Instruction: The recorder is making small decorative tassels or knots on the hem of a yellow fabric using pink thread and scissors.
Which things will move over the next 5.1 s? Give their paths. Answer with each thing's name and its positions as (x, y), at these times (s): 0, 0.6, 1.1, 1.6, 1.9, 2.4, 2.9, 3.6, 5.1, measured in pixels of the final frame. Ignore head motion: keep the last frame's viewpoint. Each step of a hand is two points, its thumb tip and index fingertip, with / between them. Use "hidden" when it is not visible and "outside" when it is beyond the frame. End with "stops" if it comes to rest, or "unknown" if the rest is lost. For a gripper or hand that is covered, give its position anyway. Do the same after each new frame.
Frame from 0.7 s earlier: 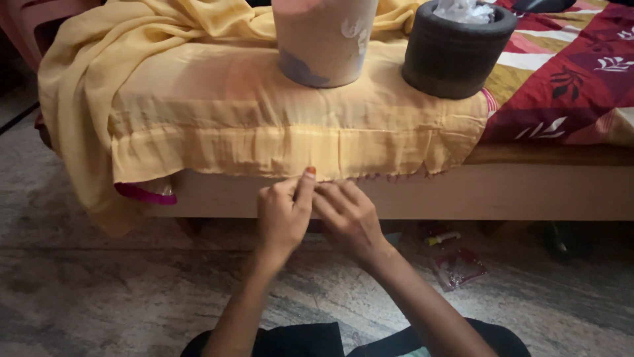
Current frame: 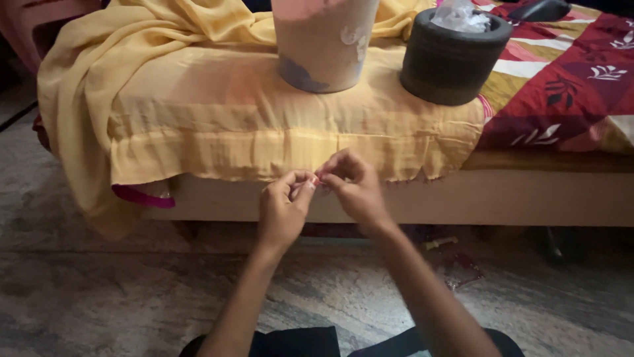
pink thread: (317, 180) (313, 195) (304, 200) (309, 196) (303, 198) (308, 190) (317, 187) (314, 186) (308, 196)
left hand: (311, 181)/(314, 182) (297, 204)/(297, 198) (292, 202)/(292, 205) (295, 200)/(296, 207) (296, 199)/(297, 204) (285, 181)/(303, 200) (310, 183)/(310, 186) (309, 186)/(308, 181) (300, 210)/(300, 213)
right hand: (322, 178)/(326, 172) (319, 200)/(319, 198) (322, 199)/(316, 201) (324, 196)/(315, 199) (324, 195)/(312, 197) (315, 197)/(317, 190) (319, 199)/(321, 192) (321, 196)/(321, 189) (317, 192)/(314, 194)

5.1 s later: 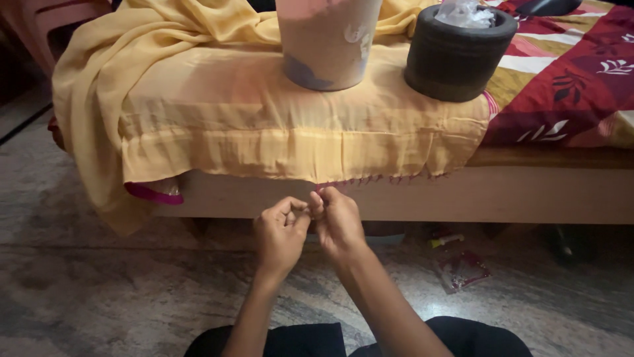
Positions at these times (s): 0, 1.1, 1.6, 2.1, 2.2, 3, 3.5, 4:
black-handled metal scissors: hidden hidden hidden hidden (415, 329) (394, 221) (392, 220) (397, 234)
left hand: (306, 208)/(306, 211) (302, 187)/(309, 186) (307, 189)/(310, 189) (310, 197)/(313, 197) (311, 196)/(314, 197) (308, 196)/(311, 196) (309, 196)/(311, 195) (306, 198)/(307, 199)

